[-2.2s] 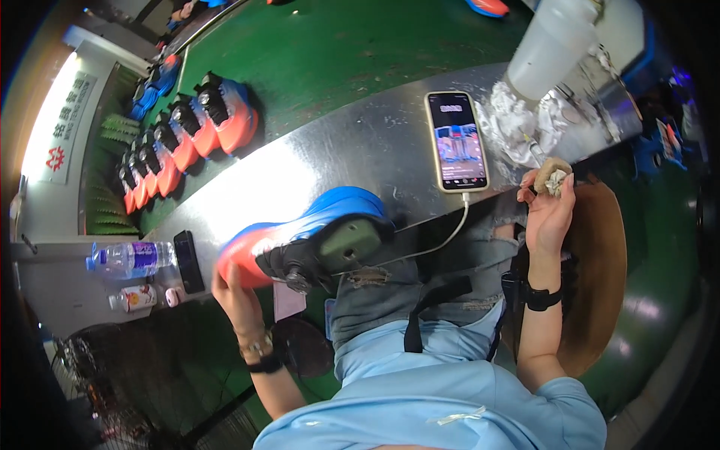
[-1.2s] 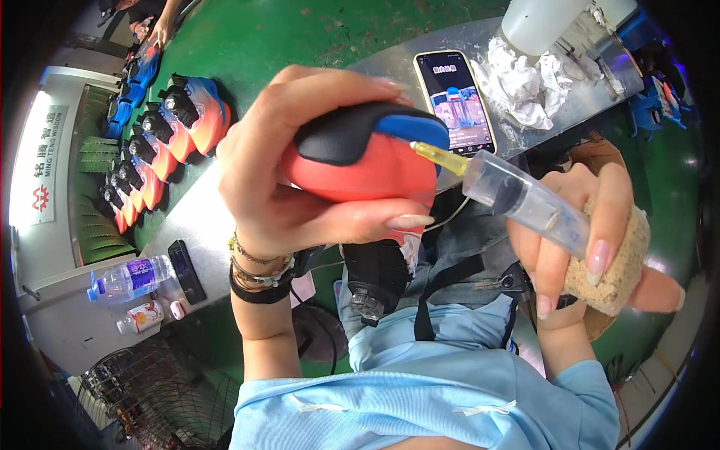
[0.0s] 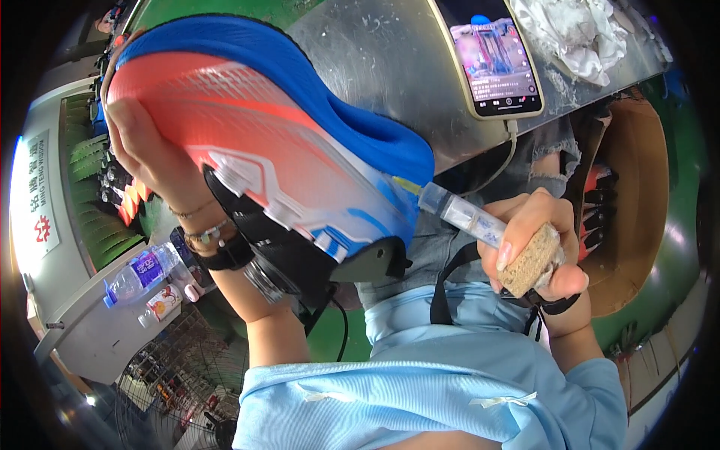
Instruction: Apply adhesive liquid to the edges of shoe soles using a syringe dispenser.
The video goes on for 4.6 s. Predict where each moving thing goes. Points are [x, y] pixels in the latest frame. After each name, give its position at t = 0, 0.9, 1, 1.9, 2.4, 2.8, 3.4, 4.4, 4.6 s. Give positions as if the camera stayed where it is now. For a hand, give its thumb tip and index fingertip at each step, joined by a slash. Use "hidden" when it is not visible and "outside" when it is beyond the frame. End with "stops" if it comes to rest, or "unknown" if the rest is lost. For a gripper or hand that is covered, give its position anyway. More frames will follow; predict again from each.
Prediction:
syringe with padded plunger: [478, 223] [452, 163] [440, 161] [455, 247] [551, 299] [573, 292] [541, 286] [648, 244] [640, 229]
coral and blue sneaker: [281, 157] [297, 145] [306, 167] [349, 199] [369, 180] [383, 160] [364, 116] [370, 117] [375, 101]
left hand: [116, 109]/[135, 85] [197, 180]/[216, 180] [224, 231]/[246, 235] [371, 291]/[381, 253] [441, 244]/[466, 161] [469, 203]/[482, 127] [449, 129]/[478, 115] [457, 140]/[482, 132] [468, 128]/[488, 125]
right hand: [583, 305]/[497, 248] [520, 173]/[459, 179] [500, 163]/[448, 181] [534, 237]/[476, 256] [615, 383]/[567, 314] [614, 416]/[577, 313] [502, 396]/[524, 324] [488, 300]/[586, 268] [494, 286]/[580, 286]

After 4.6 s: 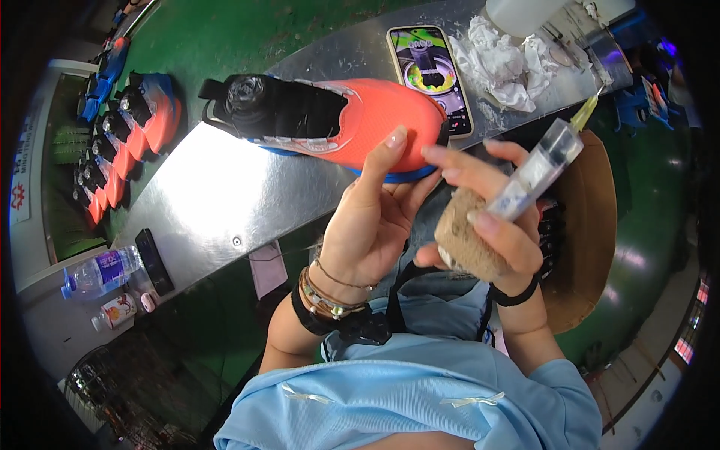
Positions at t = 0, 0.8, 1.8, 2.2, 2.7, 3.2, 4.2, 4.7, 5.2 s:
syringe with padded plunger: [529, 180] [543, 133] [548, 155] [546, 157] [550, 158] [535, 105] [558, 114] [550, 141] [540, 220]
coral and blue sneaker: [332, 121] [174, 66] stops
coral and blue sneaker: hidden hidden outside outside outside outside [291, 123] [268, 215] [287, 211]
left hand: [395, 139]/[414, 141] [257, 166]/[240, 129] unknown
right hand: [419, 254]/[476, 218] [487, 157]/[526, 135] [500, 182]/[533, 159] [498, 187]/[530, 164] [521, 192]/[540, 166] [557, 149]/[533, 124] [583, 160]/[552, 129] [588, 162]/[545, 133] [668, 341]/[607, 286]

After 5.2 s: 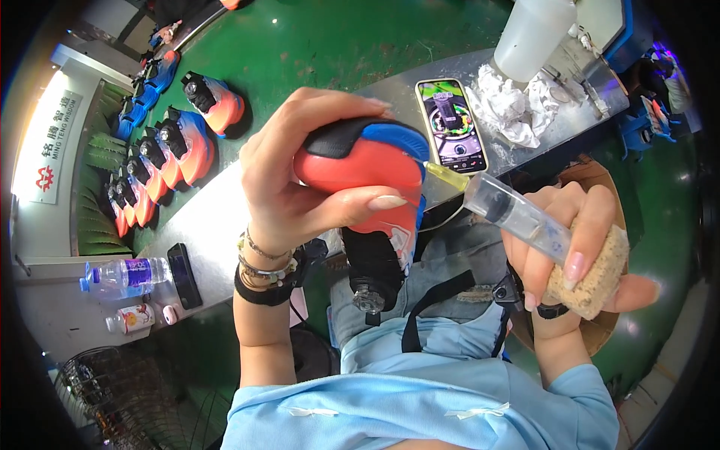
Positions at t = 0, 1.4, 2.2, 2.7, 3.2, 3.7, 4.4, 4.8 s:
syringe with padded plunger: [523, 219] [437, 197] [446, 209] [424, 185] [426, 204] [451, 225] [521, 219] [518, 206]
coral and blue sneaker: [366, 191] [333, 158] [315, 195] [315, 197] [357, 221] [365, 207] [405, 176] [408, 162]
left hand: [402, 199]/[366, 104] [262, 95]/[258, 61] [229, 109]/[237, 106] [236, 225]/[249, 233] [348, 299]/[350, 276] [390, 290]/[404, 262] [447, 210]/[456, 179] [448, 175]/[458, 157]
right hand: [660, 298]/[583, 257] [530, 218]/[457, 217] [502, 216]/[461, 224] [463, 180]/[427, 197] [469, 191]/[433, 213] [504, 224]/[466, 243] [600, 252]/[544, 240] [587, 259]/[533, 232]

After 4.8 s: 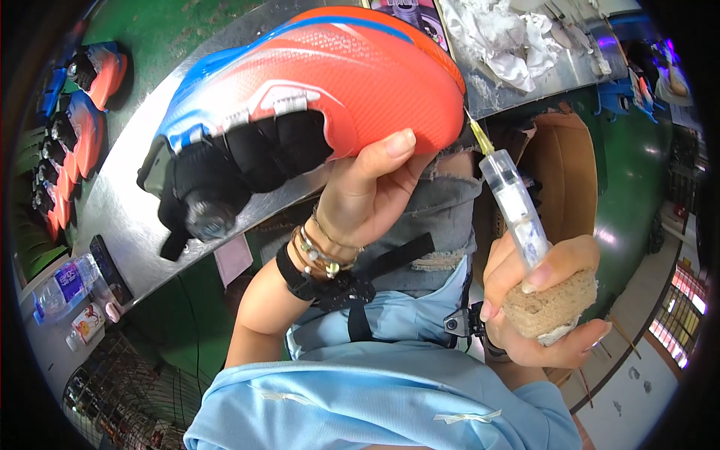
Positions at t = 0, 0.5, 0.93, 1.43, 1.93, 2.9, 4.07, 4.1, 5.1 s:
syringe with padded plunger: [519, 216] [501, 218] [489, 230] [587, 209] [615, 193] [540, 124] [541, 107] [543, 112] [566, 313]
coral and blue sneaker: [304, 112] [287, 71] [287, 70] [262, 141] [269, 120] [114, 44] stops
coral and blue sneaker: hidden hidden hidden hidden hidden outside [207, 244] [203, 243] hidden
left hand: [389, 128]/[409, 92] [376, 73]/[404, 75] [362, 65]/[395, 71] [259, 210]/[352, 133] [317, 177]/[368, 127] outside [172, 315]/[177, 298] [164, 312]/[168, 295] unknown
right hand: [607, 360]/[536, 274] [552, 404]/[497, 285] [532, 395]/[499, 293] [439, 388]/[537, 245] [450, 373]/[582, 245] [491, 162]/[529, 127] [560, 117]/[533, 104] [564, 118]/[535, 106] unknown

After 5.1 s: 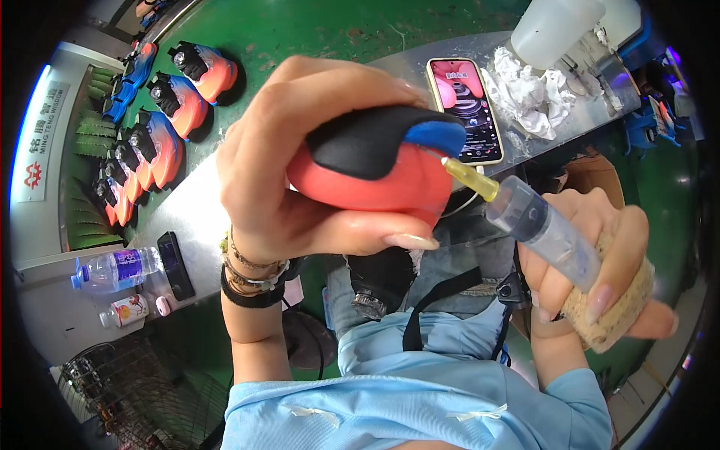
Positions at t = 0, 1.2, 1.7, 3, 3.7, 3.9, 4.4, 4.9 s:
syringe with padded plunger: [549, 236] [446, 218] [447, 205] [430, 220] [519, 244] [531, 233] [527, 216] [511, 225]
coral and blue sneaker: [377, 186] [308, 159] [304, 170] [348, 211] [394, 189] [409, 172] [423, 151] [417, 124]
left hand: [415, 280]/[368, 71] [194, 99]/[197, 67] [228, 92]/[207, 79] [360, 298]/[364, 262] [426, 238]/[444, 191] [440, 215]/[450, 166] [453, 167]/[457, 135] [418, 128]/[448, 136]
right hand: [659, 345]/[599, 305] [505, 253]/[462, 241] [484, 226]/[458, 225] [465, 216]/[438, 232] [621, 295]/[548, 270] [627, 292]/[558, 264] [601, 305]/[543, 251] [561, 340]/[515, 263]

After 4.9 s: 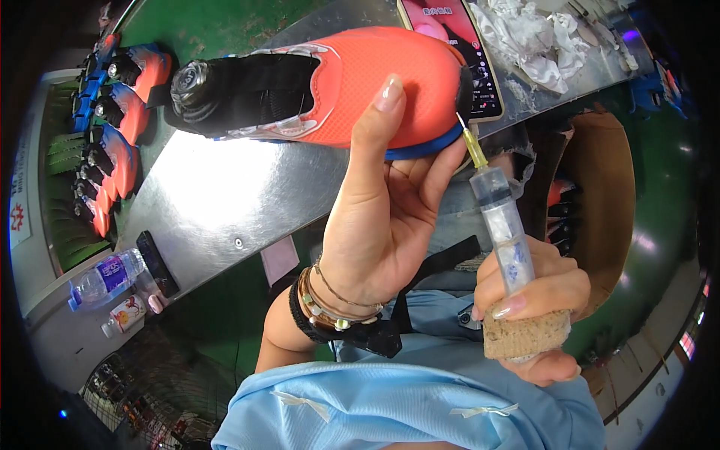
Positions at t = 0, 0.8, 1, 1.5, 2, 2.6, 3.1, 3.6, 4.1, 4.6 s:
syringe with padded plunger: [506, 236] [614, 169] [602, 132] [577, 85] [588, 88] [575, 90] [607, 178] [580, 330] [490, 185] [404, 156]
coral and blue sneaker: [326, 92] [154, 49] [166, 47] stops
coral and blue sneaker: hidden hidden outside outside outside [264, 242] [178, 289] hidden [26, 263] [239, 123]
left hand: [356, 89]/[416, 92] [144, 71]/[161, 60] [162, 72]/[177, 63] outside outside [256, 325]/[259, 306] [167, 228]/[105, 145] [356, 306]/[181, 37] [258, 186]/[138, 24] [114, 95]/[130, 39]
right hand: [545, 410]/[503, 301] [645, 264]/[607, 198] [639, 201]/[597, 159] [620, 126]/[577, 110] [633, 136]/[590, 116] [594, 97]/[572, 87] [682, 302]/[615, 213] unknown

